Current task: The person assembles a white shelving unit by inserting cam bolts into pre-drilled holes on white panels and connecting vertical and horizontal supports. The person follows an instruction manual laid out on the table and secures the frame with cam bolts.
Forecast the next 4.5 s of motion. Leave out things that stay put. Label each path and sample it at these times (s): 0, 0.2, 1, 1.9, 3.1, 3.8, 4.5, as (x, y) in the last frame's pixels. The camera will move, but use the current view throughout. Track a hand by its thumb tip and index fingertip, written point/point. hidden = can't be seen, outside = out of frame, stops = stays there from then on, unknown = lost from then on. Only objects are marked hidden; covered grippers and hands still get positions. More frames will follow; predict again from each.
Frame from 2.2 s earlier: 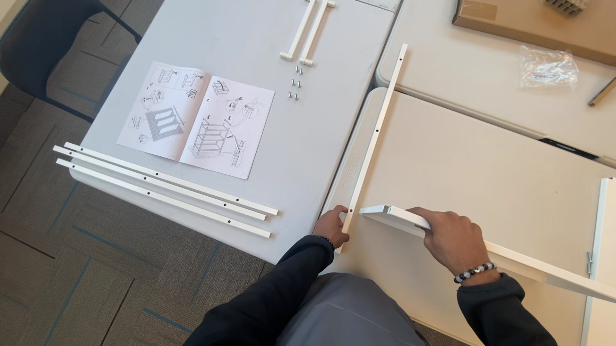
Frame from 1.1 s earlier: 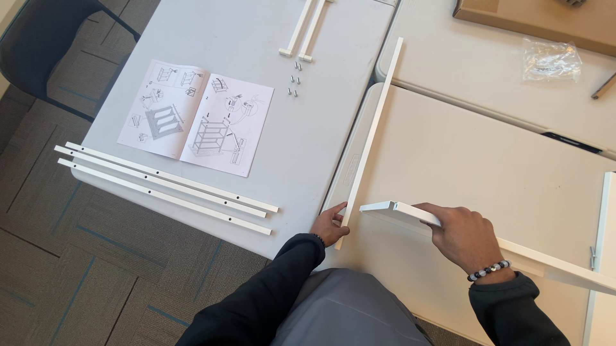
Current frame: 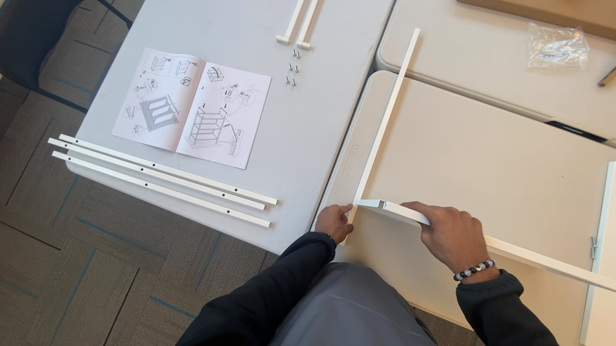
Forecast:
white shelf panel with notched corners: (499, 253) (498, 251) (492, 258) (483, 249) (477, 260) (449, 254) (451, 251)
left hand: (350, 227)/(352, 205) (351, 227)/(353, 208) (306, 124)/(307, 128) (371, 187)/(373, 191) (378, 232)/(376, 225) (345, 222)/(345, 220) (326, 195)/(328, 191)
right hand: (427, 220)/(405, 208) (425, 222)/(403, 208) (435, 233)/(408, 210) (387, 213)/(386, 197) (375, 244)/(374, 226) (354, 244)/(350, 233) (346, 202)/(345, 198)

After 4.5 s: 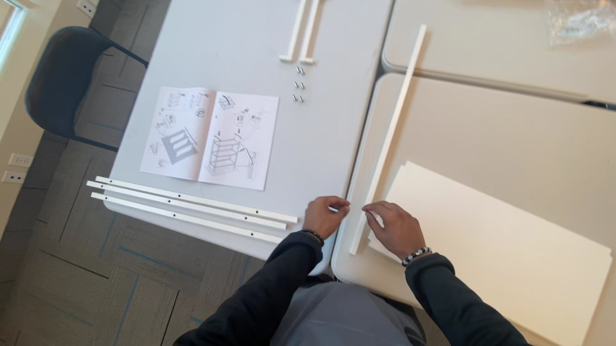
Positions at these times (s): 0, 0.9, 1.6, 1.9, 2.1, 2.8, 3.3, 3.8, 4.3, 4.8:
small silver screw: (301, 99) hidden hidden (304, 107) (306, 106) (358, 208) (344, 229) (354, 209) (365, 200) (366, 200)
left hand: (346, 209)/(348, 205) (303, 104)/(305, 98) (303, 110)/(303, 100) (303, 108)/(302, 109) (306, 107)/(304, 108) (354, 203)/(359, 212) (354, 225)/(355, 223) (360, 206)/(359, 202) (360, 203)/(360, 200) (393, 252)/(386, 231)
right hand: (367, 215)/(366, 211) (317, 130)/(316, 130) (318, 143)/(318, 143) (326, 146)/(325, 146) (326, 145)/(326, 146) (377, 194)/(376, 191) (410, 239)/(406, 232) (444, 253)/(435, 246) (424, 252)/(416, 247) (409, 235)/(415, 206)

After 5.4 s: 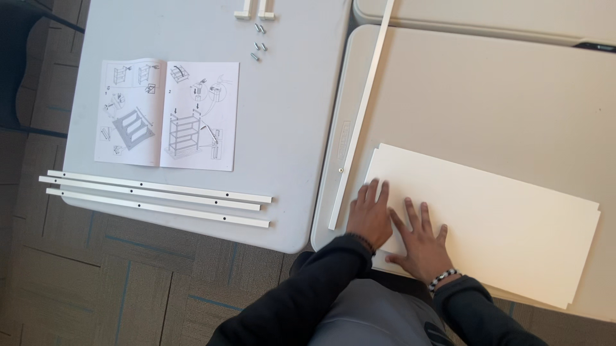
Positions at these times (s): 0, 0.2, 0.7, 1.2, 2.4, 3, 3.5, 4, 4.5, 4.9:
long white square post with holes: (363, 105) (363, 105) (363, 105) (363, 105) (372, 110) (370, 107) (364, 119) stops
white shelf panel with notched corners: (478, 226) (475, 224) (481, 219) (507, 213) (512, 221) (521, 228) (553, 226) (537, 232) (529, 236) (525, 236)
left hand: (387, 212)/(386, 183) (402, 181)/(410, 156) (400, 177)/(415, 146) (410, 161)/(412, 144) (356, 221)/(352, 195) (355, 218)/(350, 201) stops
right hand: (386, 258)/(389, 211) (388, 253)/(390, 213) (393, 241)/(385, 216) (426, 255)/(392, 241) (446, 229)/(413, 215) (453, 230)/(412, 207) (469, 233)/(422, 199) (457, 236)/(413, 201) stops

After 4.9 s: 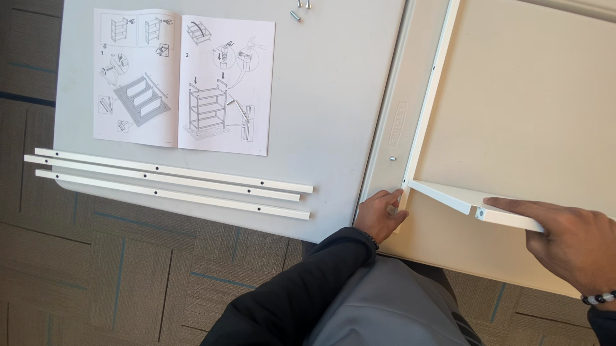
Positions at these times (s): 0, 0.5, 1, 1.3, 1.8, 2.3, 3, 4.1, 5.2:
small silver screw: (393, 159) (393, 159) (392, 165) (399, 181) stops
left hand: (405, 212)/(403, 191) (396, 180)/(391, 171) (396, 167)/(394, 167) (390, 184)/(393, 178) (394, 180)/(398, 180) (395, 179)/(398, 180) stops
right hand: (549, 237)/(495, 198) (543, 235)/(492, 197) (540, 234)/(488, 199) stops

